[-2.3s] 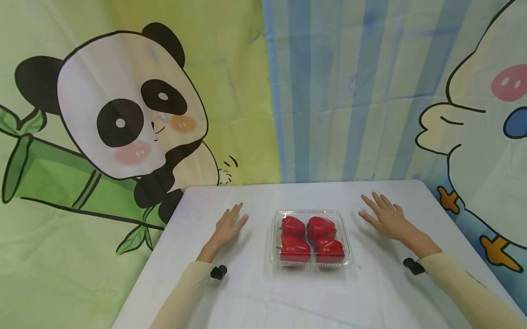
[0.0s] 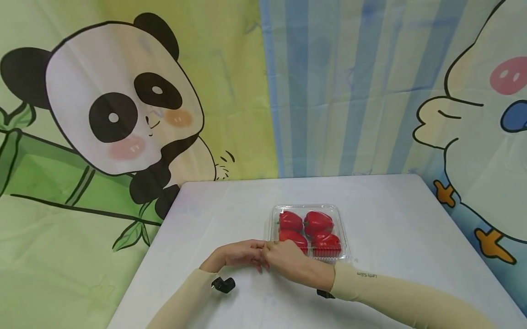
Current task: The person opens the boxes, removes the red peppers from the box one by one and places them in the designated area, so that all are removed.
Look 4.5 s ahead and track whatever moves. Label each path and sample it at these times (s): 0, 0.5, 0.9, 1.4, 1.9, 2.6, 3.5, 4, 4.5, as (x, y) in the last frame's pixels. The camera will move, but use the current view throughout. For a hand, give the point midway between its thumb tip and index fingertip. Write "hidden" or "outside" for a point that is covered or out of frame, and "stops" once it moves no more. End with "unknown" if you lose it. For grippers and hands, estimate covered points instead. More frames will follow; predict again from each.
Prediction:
clear plastic clamshell box: (308, 233) (308, 233) (308, 233) (308, 233) (308, 233) (308, 232) (309, 224) (307, 217) (307, 215)
left hand: (268, 258) (267, 260) (267, 260) (266, 261) (267, 254) (269, 233) (273, 222) stops
right hand: (266, 259) (265, 258) (265, 259) (265, 260) (276, 259) (330, 260) (347, 207) (341, 171) (333, 180)

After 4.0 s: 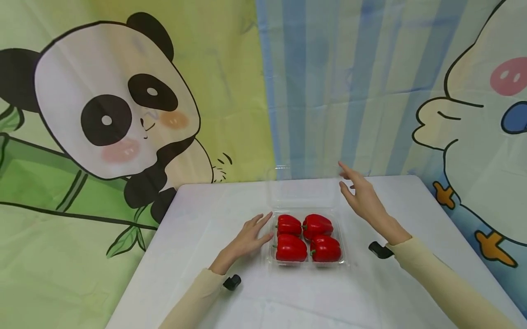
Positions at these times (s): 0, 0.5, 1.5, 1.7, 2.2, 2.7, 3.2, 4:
right hand: (340, 173) (332, 183) (331, 196) (331, 196) (329, 194) (316, 197) (298, 211) (289, 230)

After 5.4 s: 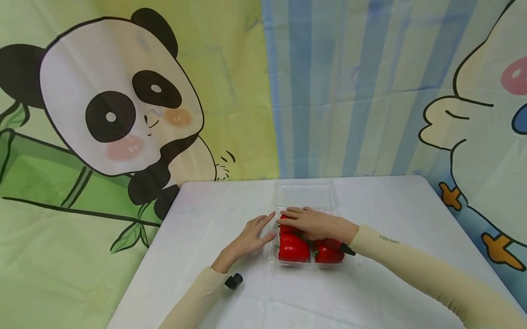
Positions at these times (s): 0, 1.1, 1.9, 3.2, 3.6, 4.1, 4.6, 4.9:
red bell pepper: (291, 224) (291, 221) (292, 219) (301, 208) (307, 204) (318, 198) (331, 194) (339, 193)
right hand: (288, 232) (289, 229) (290, 224) (297, 213) (303, 209) (314, 202) (328, 197) (336, 195)

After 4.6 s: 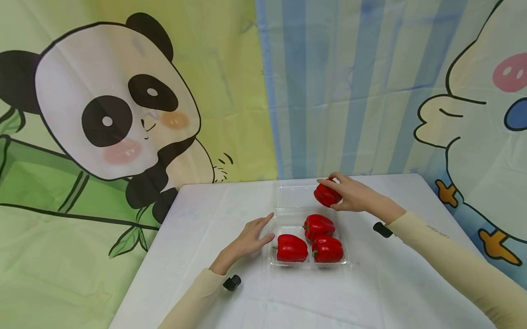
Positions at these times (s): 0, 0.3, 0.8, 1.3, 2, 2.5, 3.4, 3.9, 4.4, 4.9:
red bell pepper: (328, 194) (337, 193) (349, 191) (354, 194) (355, 198) stops
right hand: (325, 197) (333, 195) (345, 192) (350, 195) (351, 199) (352, 200) (351, 199) (349, 196) (344, 194) (335, 193)

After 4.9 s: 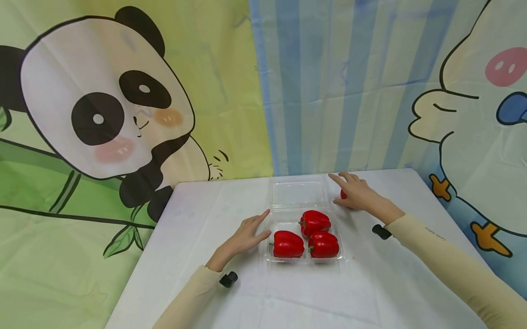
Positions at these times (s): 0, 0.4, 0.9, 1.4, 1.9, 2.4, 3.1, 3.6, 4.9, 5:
right hand: (331, 189) (319, 194) (302, 211) (291, 228) (288, 246) (287, 251) (285, 251) (286, 250) (289, 240) (290, 239)

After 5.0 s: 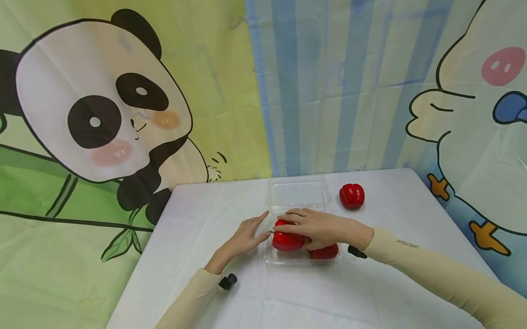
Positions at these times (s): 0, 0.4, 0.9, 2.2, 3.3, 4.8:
red bell pepper: (288, 236) (291, 229) (297, 220) (326, 205) (360, 190) (378, 195)
right hand: (289, 241) (292, 235) (298, 226) (327, 211) (361, 194) (377, 196)

